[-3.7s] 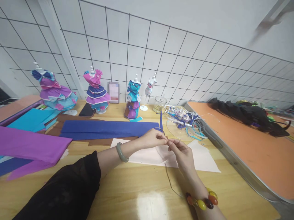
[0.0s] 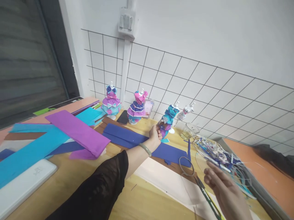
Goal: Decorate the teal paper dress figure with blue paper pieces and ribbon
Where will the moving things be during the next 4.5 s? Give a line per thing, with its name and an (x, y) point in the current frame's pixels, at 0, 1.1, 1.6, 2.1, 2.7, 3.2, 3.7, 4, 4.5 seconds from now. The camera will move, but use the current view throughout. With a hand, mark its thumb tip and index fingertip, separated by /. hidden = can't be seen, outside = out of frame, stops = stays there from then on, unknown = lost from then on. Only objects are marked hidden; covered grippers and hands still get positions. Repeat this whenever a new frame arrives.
right hand: (208, 169)/(206, 162) (176, 101)/(182, 92) (174, 100)/(180, 91) (172, 100)/(178, 91) (172, 100)/(177, 91) (198, 113)/(202, 107) (222, 180)/(222, 169) (210, 177)/(211, 167) (201, 180)/(202, 168)

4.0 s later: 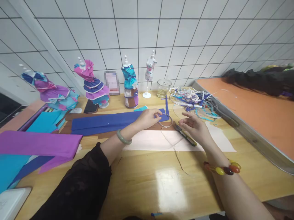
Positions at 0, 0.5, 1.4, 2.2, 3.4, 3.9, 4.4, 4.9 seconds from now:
folded blue paper piece: hidden hidden (149, 125) (148, 122) (163, 120) (150, 110) (126, 95) (123, 94)
left hand: (160, 118)/(162, 116) (153, 117)/(156, 115) (146, 126)/(150, 126) (146, 121)/(147, 122) (166, 125)/(163, 122) (151, 111)/(151, 109) (126, 100)/(126, 102) (124, 97)/(120, 101)
right hand: (181, 123)/(182, 114) (174, 129)/(175, 118) (171, 131)/(171, 121) (172, 130)/(172, 120) (171, 131)/(168, 125) (172, 131)/(170, 125) (167, 127)/(165, 124) (127, 105)/(128, 100)

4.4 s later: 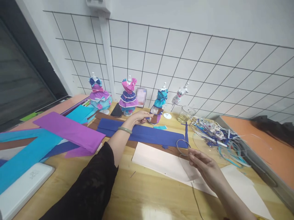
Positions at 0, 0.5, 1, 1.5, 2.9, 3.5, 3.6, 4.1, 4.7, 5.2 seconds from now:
folded blue paper piece: (154, 112) (151, 110) (151, 108) stops
right hand: (191, 155)/(188, 151) (156, 121)/(156, 117) (152, 116)/(152, 112) (151, 116)/(152, 111) (153, 119)/(153, 111) (155, 115)/(154, 114) (155, 114)/(154, 118) (149, 113)/(149, 118) (145, 135)/(145, 130) (146, 132)/(148, 131)

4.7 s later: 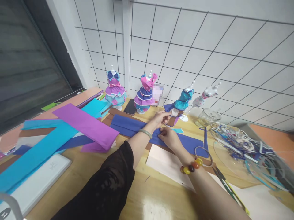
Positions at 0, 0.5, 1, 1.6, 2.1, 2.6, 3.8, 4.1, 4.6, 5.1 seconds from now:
narrow blue paper strip: (160, 130) (163, 132) (174, 123) (173, 121) (173, 120) (177, 120) (168, 119) (169, 118) (169, 114) (169, 112)
left hand: (172, 114)/(167, 116) (170, 112)/(169, 115) (171, 112)/(167, 114) (172, 114)/(168, 114) (171, 112)/(167, 114) (184, 124)/(181, 121) (166, 107)/(165, 113) (168, 110)/(166, 112) stops
right hand: (159, 136)/(159, 132) (163, 134)/(164, 133) (173, 126)/(174, 120) (170, 123)/(174, 123) (171, 121)/(175, 121) (177, 123)/(181, 123) (174, 121)/(175, 120) (172, 117)/(174, 116) (171, 112)/(173, 112) (172, 112)/(176, 114)

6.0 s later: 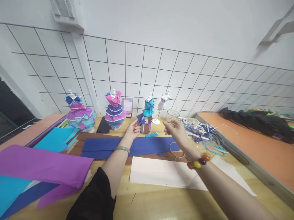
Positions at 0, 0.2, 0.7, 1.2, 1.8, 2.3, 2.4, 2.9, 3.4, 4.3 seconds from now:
left hand: (138, 120)/(137, 121) (138, 120)/(138, 121) (138, 121)/(137, 122) (164, 128)/(162, 131) (161, 156)/(165, 153) (159, 151)/(162, 153) (159, 149)/(162, 150) (164, 154)/(167, 150) (162, 156)/(164, 148) (152, 146)/(154, 146)
right hand: (164, 122)/(168, 123) (186, 130)/(187, 131) (202, 159)/(199, 157) (197, 165)/(197, 165) (184, 164)/(182, 162) (181, 159)/(178, 159) (182, 159)/(179, 159) (179, 156)/(177, 155) (173, 152)/(175, 151) (163, 149)/(166, 148)

